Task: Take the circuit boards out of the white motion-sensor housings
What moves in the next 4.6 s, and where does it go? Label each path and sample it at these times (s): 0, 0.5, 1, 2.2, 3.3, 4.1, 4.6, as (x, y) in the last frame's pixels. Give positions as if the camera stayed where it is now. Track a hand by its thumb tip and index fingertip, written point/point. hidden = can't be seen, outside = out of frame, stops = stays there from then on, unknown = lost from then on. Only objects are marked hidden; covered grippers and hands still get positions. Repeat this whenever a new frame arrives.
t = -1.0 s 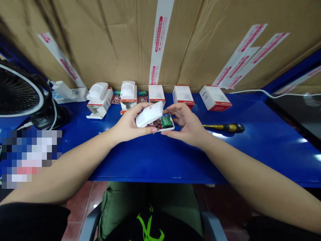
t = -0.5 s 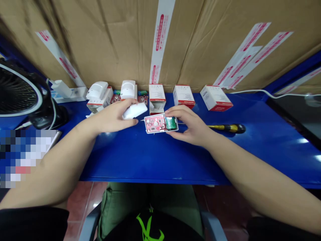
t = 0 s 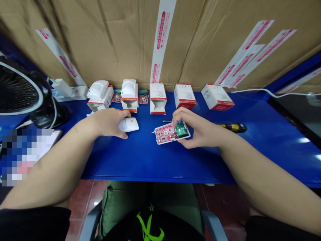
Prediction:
white sensor front cover: (128, 125) (121, 125) stops
white sensor back plate: (173, 139) (165, 147) (163, 146) stops
red circuit board with green module: (172, 132) (165, 140) (163, 140) stops
black and yellow screwdriver: (226, 127) (226, 127) (206, 124) (228, 59) (174, 52) (174, 52) (177, 56)
left hand: (127, 136)/(128, 120) (141, 144)/(148, 124) (150, 148)/(159, 135) (162, 116)/(169, 119) (154, 146)/(158, 136) (154, 146)/(156, 138) (154, 146)/(155, 138)
right hand: (179, 138)/(175, 129) (172, 152)/(167, 145) (190, 129)/(193, 128) (195, 89)/(184, 86) (155, 89)/(164, 91) (157, 87)/(162, 87) (151, 93)/(166, 42)

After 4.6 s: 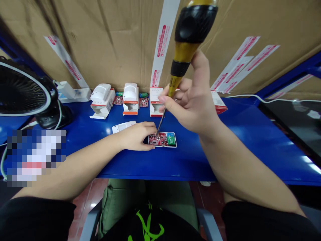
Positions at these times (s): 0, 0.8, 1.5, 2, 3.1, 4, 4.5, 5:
black and yellow screwdriver: (177, 74) (175, 73) (175, 81) (173, 75) (178, 77) (178, 77) (217, 51) (228, 44)
right hand: (154, 100)/(167, 58) (178, 57)/(169, 58) unknown

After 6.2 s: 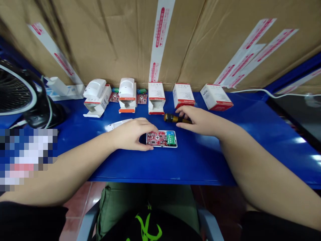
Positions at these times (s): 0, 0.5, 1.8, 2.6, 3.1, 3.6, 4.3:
white sensor back plate: (162, 145) (158, 144) (154, 137) (161, 139) (161, 139) (161, 139) (155, 148)
red circuit board with green module: (161, 139) (158, 138) (171, 127) (166, 122) (180, 117) (191, 117) (184, 121)
black and yellow screwdriver: (185, 120) (171, 146) stops
left hand: (152, 149)/(158, 135) (149, 146)/(156, 133) (157, 147)/(160, 126) (158, 123)/(153, 117) (158, 135)/(157, 120) (155, 152)/(162, 137) (147, 156)/(155, 146)
right hand: (176, 125)/(173, 116) (167, 145)/(159, 133) (176, 119)/(178, 105) (161, 134)/(159, 113) (178, 127)/(173, 113) (189, 125)/(186, 118) (184, 128)/(178, 123)

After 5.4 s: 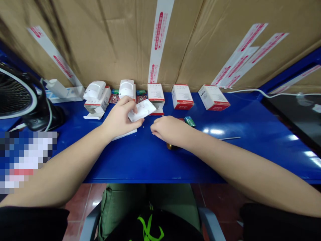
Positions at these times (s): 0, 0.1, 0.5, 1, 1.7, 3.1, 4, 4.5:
white sensor front cover: (125, 134) (125, 134) (125, 134) (125, 134) (125, 134) (147, 126) (152, 127) (151, 128)
white sensor back plate: (142, 110) (141, 110) (140, 108) (135, 102) (147, 134) (159, 126) (153, 133) (152, 134)
left hand: (141, 120)/(135, 115) (140, 118)/(134, 114) (139, 117)/(133, 113) (136, 109)/(128, 108) (155, 141)/(148, 127) (147, 133)/(155, 119) (146, 136)/(151, 123) (146, 136)/(152, 124)
right hand: (156, 131)/(158, 137) (155, 131)/(155, 136) (156, 132)/(155, 139) (143, 124)/(141, 131) (154, 136)/(157, 140) (155, 135)/(149, 116) (158, 134)/(150, 124) (159, 135)/(152, 126)

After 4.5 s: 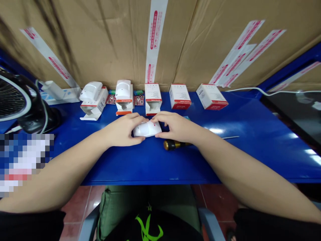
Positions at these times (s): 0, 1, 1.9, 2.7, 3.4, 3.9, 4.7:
white sensor front cover: (147, 129) (147, 124) (153, 88) stops
red circuit board with green module: (179, 120) (179, 120) (179, 120) (174, 125) (169, 116) (165, 106) (164, 109)
left hand: (143, 137)/(149, 125) (154, 139)/(147, 115) (144, 134)/(147, 118) (144, 134)/(147, 125) (144, 133)/(147, 128) stops
right hand: (156, 136)/(149, 127) (146, 145)/(142, 123) (153, 100)/(149, 82) (170, 133)/(170, 125) (172, 124)/(165, 118) (166, 113)/(164, 115) (177, 110)/(171, 103)

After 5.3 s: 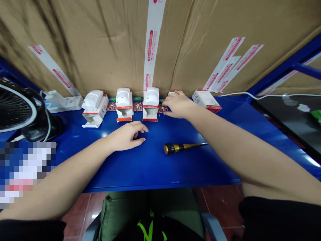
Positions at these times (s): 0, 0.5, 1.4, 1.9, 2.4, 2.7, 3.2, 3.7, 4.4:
white and red product box: (175, 95) (176, 102) (148, 130) (147, 126) (147, 124) (152, 125) (144, 121) (146, 124) (145, 126)
left hand: (143, 139)/(147, 135) (150, 138)/(153, 127) (146, 147)/(151, 118) (145, 140)/(147, 117) (142, 130)/(147, 113) (146, 131)/(157, 118) (137, 129)/(145, 109) (140, 132)/(146, 111) (139, 136)/(146, 115)
right hand: (164, 113)/(162, 109) (167, 111)/(166, 101) (157, 139)/(160, 131) (158, 135)/(167, 134) (160, 125)/(156, 125) (157, 124)/(160, 125) (171, 108)/(177, 110) (173, 114)/(174, 113) unknown

